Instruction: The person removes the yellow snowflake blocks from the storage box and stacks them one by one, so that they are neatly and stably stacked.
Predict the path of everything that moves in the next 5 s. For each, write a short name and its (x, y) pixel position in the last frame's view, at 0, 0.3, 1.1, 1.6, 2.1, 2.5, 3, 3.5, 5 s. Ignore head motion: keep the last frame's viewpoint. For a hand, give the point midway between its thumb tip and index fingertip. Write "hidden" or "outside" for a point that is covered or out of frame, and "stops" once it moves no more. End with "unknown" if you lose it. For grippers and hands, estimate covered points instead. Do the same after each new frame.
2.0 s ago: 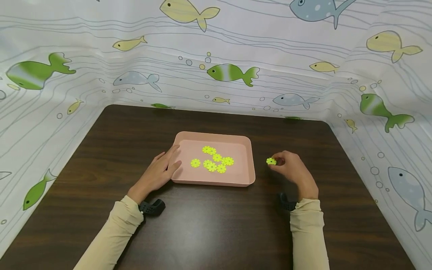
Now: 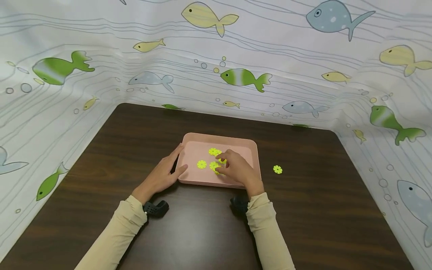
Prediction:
yellow snowflake block: (217, 170) (217, 170) (218, 168) (218, 168) (218, 168) (221, 163) (273, 162) (282, 168) (277, 168)
right hand: (212, 166) (212, 170) (211, 170) (212, 171) (212, 171) (216, 167) (270, 163) (279, 169) (276, 164)

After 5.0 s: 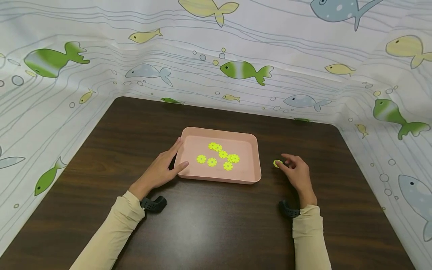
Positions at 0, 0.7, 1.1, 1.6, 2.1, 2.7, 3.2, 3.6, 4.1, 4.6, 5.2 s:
yellow snowflake block: (212, 162) (212, 162) (212, 162) (211, 162) (212, 162) (210, 162) (210, 162) (218, 157) (279, 155) (281, 162) (280, 162)
right hand: (276, 159) (212, 157) (207, 166) (207, 165) (206, 166) (206, 165) (205, 166) (214, 160) (275, 156) (280, 163) (278, 164)

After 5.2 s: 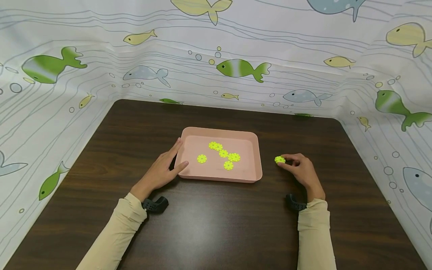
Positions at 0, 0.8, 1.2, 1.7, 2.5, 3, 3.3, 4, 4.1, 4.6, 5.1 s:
yellow snowflake block: (202, 159) (202, 159) (202, 159) (202, 159) (201, 157) (208, 153) (237, 145) (283, 158) stops
right hand: (279, 161) (249, 142) (212, 143) (199, 161) (197, 159) (203, 156) (234, 149) (282, 159) stops

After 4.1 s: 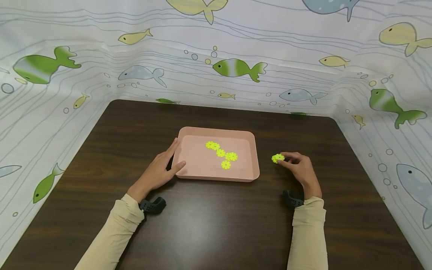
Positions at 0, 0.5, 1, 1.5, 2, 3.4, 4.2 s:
yellow snowflake block: (221, 153) (221, 153) (221, 153) (221, 153) (221, 153) (218, 151) (280, 155)
right hand: (277, 159) (276, 159) (276, 157) (251, 145) (212, 150) (214, 155) (277, 155)

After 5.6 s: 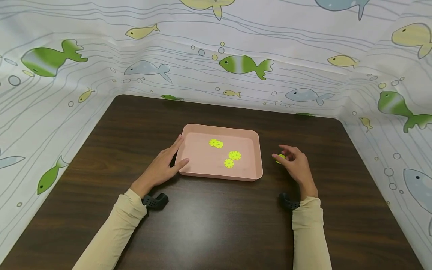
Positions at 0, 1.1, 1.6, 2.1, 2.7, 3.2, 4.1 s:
yellow snowflake block: (213, 143) (213, 145) (214, 148) (213, 148) (215, 147) (280, 146) (283, 158)
right hand: (275, 151) (211, 148) (211, 149) (209, 149) (213, 148) (279, 147) (283, 158)

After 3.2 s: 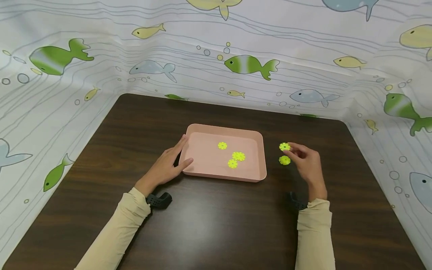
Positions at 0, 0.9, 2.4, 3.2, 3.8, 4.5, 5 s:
yellow snowflake block: (285, 147) (287, 159) stops
yellow snowflake block: (223, 146) (223, 146) (222, 145) (221, 146) (226, 144) (283, 145) (289, 157)
right hand: (283, 148) (287, 159) (216, 143) (217, 147) (222, 146) (281, 145) (287, 158)

